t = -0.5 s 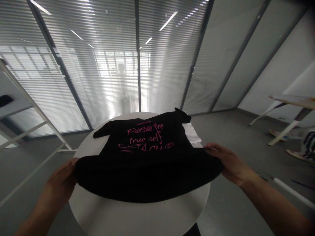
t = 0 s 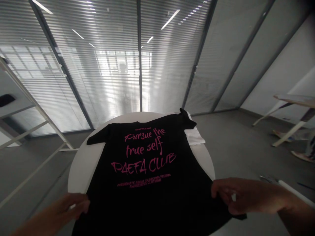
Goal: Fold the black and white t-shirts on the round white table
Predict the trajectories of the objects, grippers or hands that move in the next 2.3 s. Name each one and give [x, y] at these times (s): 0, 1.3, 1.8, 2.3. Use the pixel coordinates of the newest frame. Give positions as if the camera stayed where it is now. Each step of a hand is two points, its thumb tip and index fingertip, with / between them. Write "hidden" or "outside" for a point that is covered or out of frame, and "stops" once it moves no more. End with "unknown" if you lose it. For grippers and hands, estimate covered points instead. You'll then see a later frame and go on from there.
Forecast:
left hand: [88, 197]/[87, 201] [124, 156]/[125, 150] [127, 146]/[126, 139] [127, 146]/[126, 140]
right hand: [229, 205]/[215, 198] [166, 164]/[162, 160] [139, 147]/[139, 140] [139, 135]/[139, 132]

